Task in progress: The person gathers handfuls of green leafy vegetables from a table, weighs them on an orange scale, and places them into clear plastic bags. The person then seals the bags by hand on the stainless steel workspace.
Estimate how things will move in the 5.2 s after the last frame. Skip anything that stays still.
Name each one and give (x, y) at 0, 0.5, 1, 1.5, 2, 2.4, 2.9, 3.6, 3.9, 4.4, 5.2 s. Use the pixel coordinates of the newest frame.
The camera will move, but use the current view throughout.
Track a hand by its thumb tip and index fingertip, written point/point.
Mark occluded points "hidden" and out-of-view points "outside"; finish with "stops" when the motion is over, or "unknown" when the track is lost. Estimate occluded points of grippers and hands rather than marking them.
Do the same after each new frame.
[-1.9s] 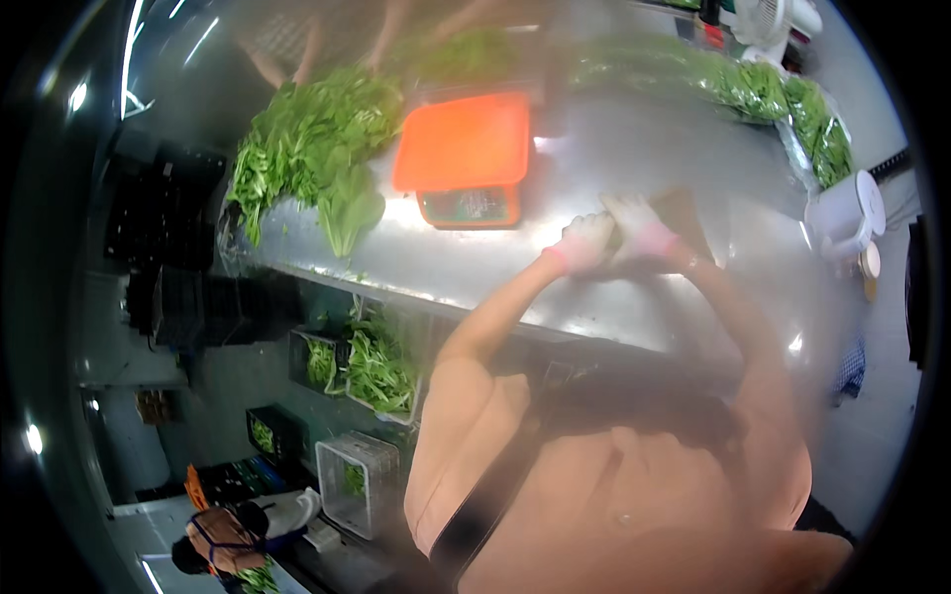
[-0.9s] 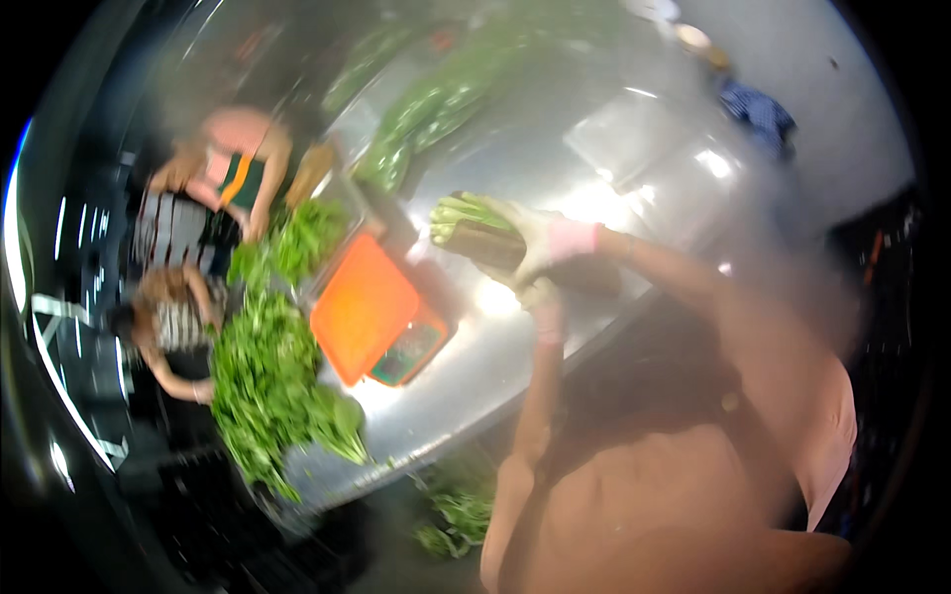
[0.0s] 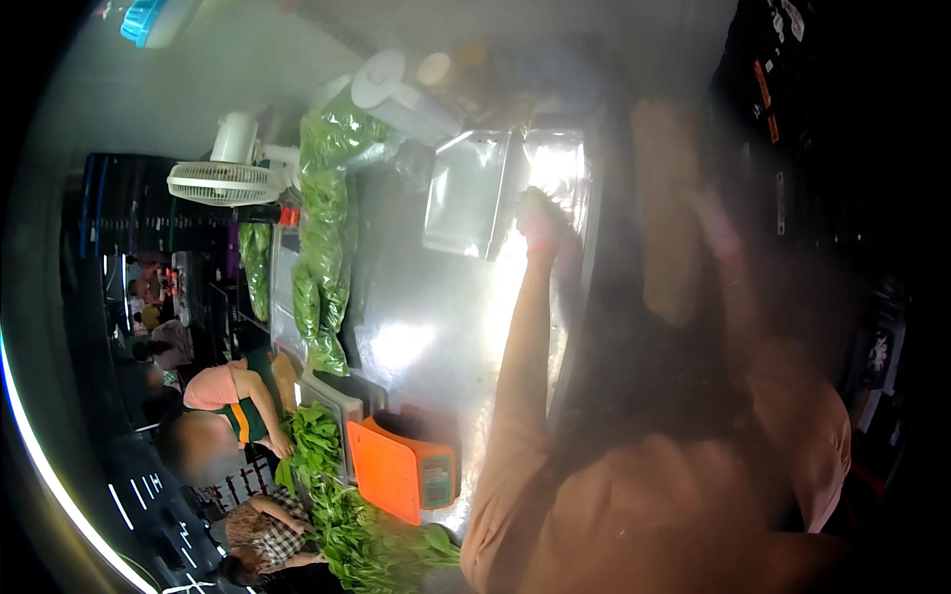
brown wrapping sheet: (669, 211) (589, 220) (549, 231) (517, 386) (508, 329) (512, 339) (507, 371) (493, 366) (490, 372) (472, 369) (468, 365)
bundle of leafy greens: hidden hidden hidden (494, 380) (479, 353) (475, 356) (441, 369) (424, 358) (426, 365) (432, 398) (415, 381)
clear plastic bag: (553, 186) (514, 212) (466, 317) (459, 357) (432, 378) (430, 385) (399, 385) (419, 372) (418, 378) (424, 400) (413, 402)
left hand: (545, 198)/(542, 198) (465, 213)/(465, 221) (441, 349)/(438, 347) (472, 368)/(473, 364) (458, 360)/(456, 356) (460, 364)/(454, 359) (463, 371)/(449, 365) (499, 356)/(492, 351) (457, 375)/(453, 377) (504, 370)/(500, 369) (458, 389)/(450, 387)
right hand: (674, 188)/(673, 165) (578, 177)/(561, 171) (529, 206)/(526, 203) (542, 371)/(480, 364) (506, 351)/(461, 346) (495, 370)/(468, 353) (463, 377)/(431, 359) (454, 370)/(414, 337) (454, 376)/(414, 345) (457, 398)/(424, 394) (447, 391)/(418, 378)

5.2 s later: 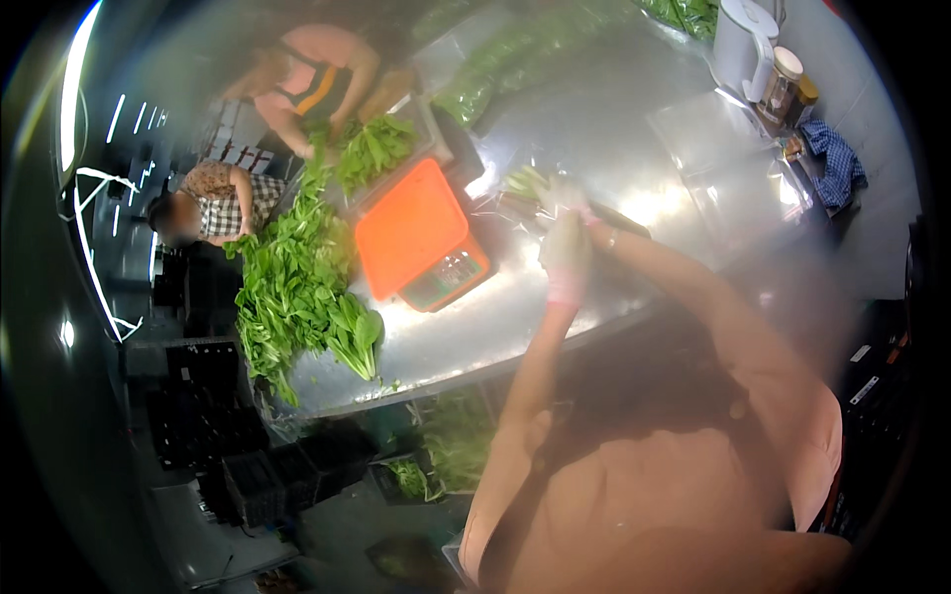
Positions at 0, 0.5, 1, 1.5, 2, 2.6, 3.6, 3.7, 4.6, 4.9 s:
brown wrapping sheet: (591, 223) (613, 218) (643, 185) (627, 181) (556, 166) (532, 177) (742, 154) (734, 161) stops
bundle of leafy greens: (530, 186) (547, 185) (580, 180) (620, 177) (528, 149) (543, 171) (558, 165) (547, 167) (553, 189) (549, 185)
clear plastic bag: (522, 193) (546, 192) (569, 189) (568, 187) (531, 164) (547, 184) (551, 166) (541, 168) (550, 184) (546, 179)
left hand: (583, 224)/(580, 215) (613, 174)/(612, 174) (583, 141)/(585, 139) (602, 213)/(528, 159) (536, 174)/(518, 154) (546, 193)/(502, 158) (533, 182)/(491, 159) (524, 187)/(480, 165) (541, 211)/(511, 192) (518, 195)/(505, 187)
right hand: (541, 221)/(535, 186) (571, 209)/(560, 188) (583, 217)/(578, 191) (562, 186)/(581, 173) (547, 156)/(544, 151) (548, 164)/(547, 161) (711, 195)/(714, 160) (634, 163)/(636, 130) (570, 140)/(566, 138) (572, 120)/(571, 122)

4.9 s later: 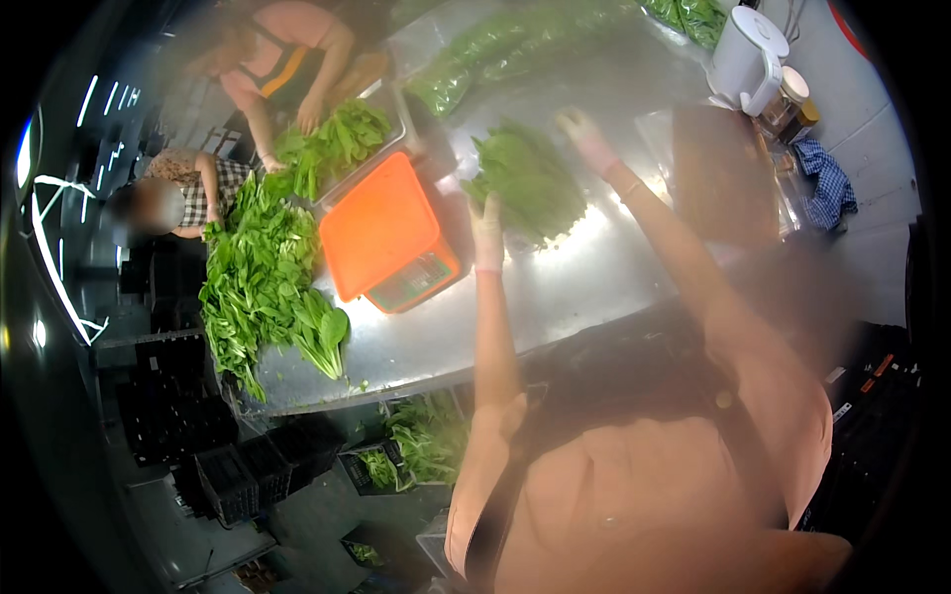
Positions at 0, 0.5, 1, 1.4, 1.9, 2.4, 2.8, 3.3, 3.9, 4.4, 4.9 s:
bundle of leafy greens: (526, 184) (530, 192) (549, 219) (546, 221) (552, 221) (553, 220) (552, 218) (549, 216) (536, 197) (534, 203) (541, 216)
clear plastic bag: (523, 178) (524, 182) (542, 208) (538, 208) (544, 209) (545, 206) (546, 204) (542, 204) (536, 194) (534, 203) (541, 213)
left hand: (493, 195)/(478, 183) (503, 197)/(502, 190) (482, 195)/(484, 192) (469, 206)/(473, 201) (478, 199)/(481, 200) (484, 192)/(487, 192) (482, 192)/(484, 192) (465, 213)/(468, 215) (453, 220)/(452, 219) (449, 228)/(455, 224) (459, 221)/(464, 220)
right hand: (556, 117)/(554, 117) (557, 177)/(562, 162) (559, 150)/(560, 153) (562, 144)/(560, 146) (577, 147)/(573, 151) (578, 146)/(576, 151) (561, 145)/(563, 147) (592, 146)/(588, 151) (592, 139)/(591, 141) (604, 134)/(596, 145) (606, 137)/(599, 145)

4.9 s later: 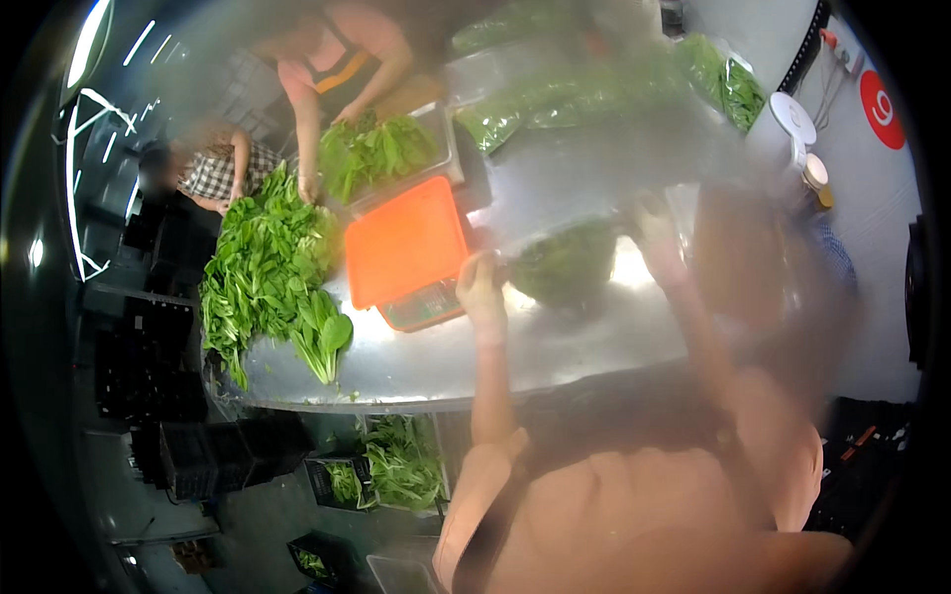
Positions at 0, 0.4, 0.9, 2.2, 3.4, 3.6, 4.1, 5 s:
bundle of leafy greens: (563, 263) (548, 198) (549, 231) stops
clear plastic bag: (563, 260) (548, 204) (552, 243) (551, 242) (553, 244) (552, 240) (555, 238) (548, 234)
left hand: (486, 255)/(490, 256) (460, 230)/(485, 226) (524, 278)/(519, 282) (535, 302)/(535, 303) (526, 301)/(530, 289) (526, 297)/(533, 284) (519, 289)/(525, 284) (513, 258)/(518, 254)
right hand: (632, 200)/(625, 206) (629, 176)/(619, 184) (617, 252)/(620, 252) (555, 326)/(558, 316) (618, 273)/(613, 266) (615, 266)/(609, 260) (621, 260)/(615, 246) (600, 217)/(589, 227)

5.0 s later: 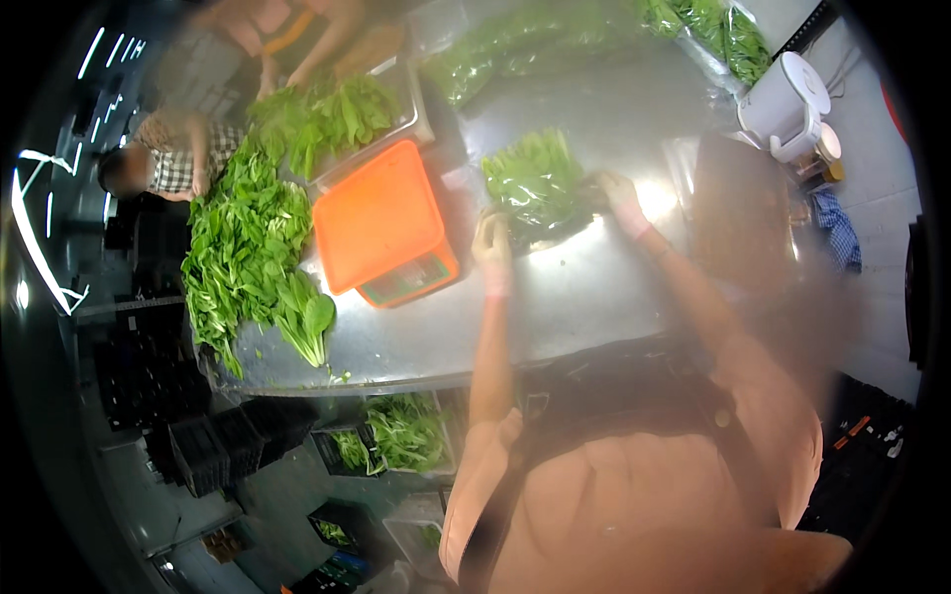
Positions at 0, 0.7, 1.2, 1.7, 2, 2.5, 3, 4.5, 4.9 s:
bundle of leafy greens: (536, 186) (537, 185) (536, 170) (541, 191) (555, 209) (578, 166) (647, 107) (659, 86) (659, 86)
clear plastic bag: (538, 192) (536, 186) (535, 173) (541, 194) (554, 212) (577, 167) (647, 108) (659, 86) (659, 86)
left hand: (500, 220)/(505, 215) (506, 206)/(504, 206) (503, 197)/(500, 204) (531, 170)/(530, 162) (482, 210)/(459, 204) (554, 175)/(531, 151) (616, 101)/(569, 62) (323, 354)/(308, 363) (330, 337)/(327, 333)
right hand: (598, 173)/(584, 183) (584, 174)/(586, 183) (542, 203)/(567, 167) (565, 168)/(529, 189) (629, 169)/(612, 189) (599, 178)/(612, 136) (664, 136)/(689, 120) (584, 248)/(583, 216) (503, 312)/(506, 296)

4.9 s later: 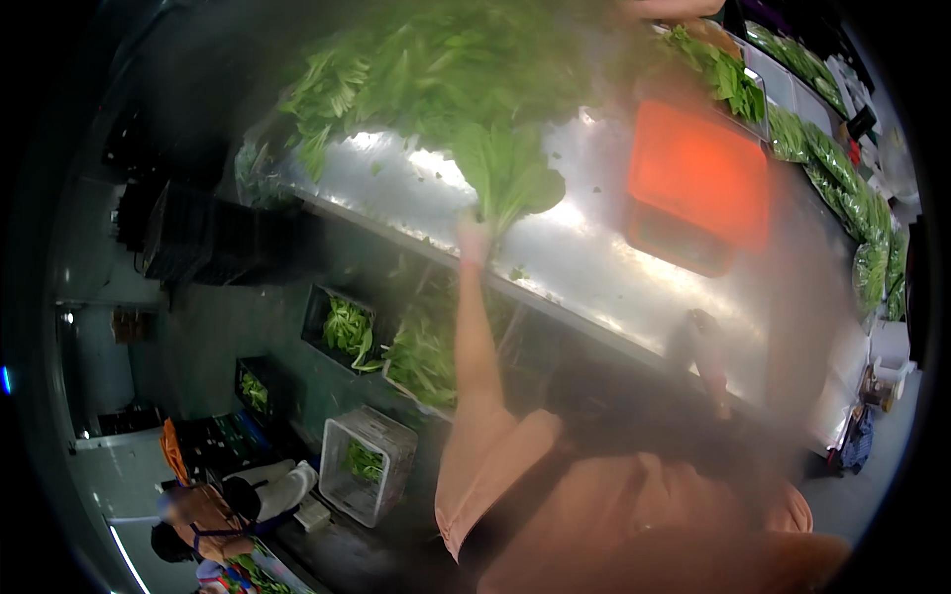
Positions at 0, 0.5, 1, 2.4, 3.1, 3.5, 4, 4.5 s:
bok choy bunch: (505, 175) (482, 189) (611, 115) (701, 155) stops
bok choy bunch: hidden hidden (533, 153) (519, 149) (579, 140) (664, 128) (734, 172) (730, 169)
left hand: (498, 216)/(490, 209) (495, 231)/(501, 224) (629, 182)/(630, 167) (516, 207)/(523, 203) (553, 230)/(550, 237) (476, 226)/(452, 215) (511, 237)/(496, 220) (692, 190)/(675, 168)
right hand: (693, 324)/(697, 311) (684, 308)/(686, 297) (691, 273)/(691, 258) (576, 219)/(575, 217) (557, 211)/(551, 208) (637, 189)/(636, 187) (709, 205)/(720, 213) (701, 201)/(711, 207)

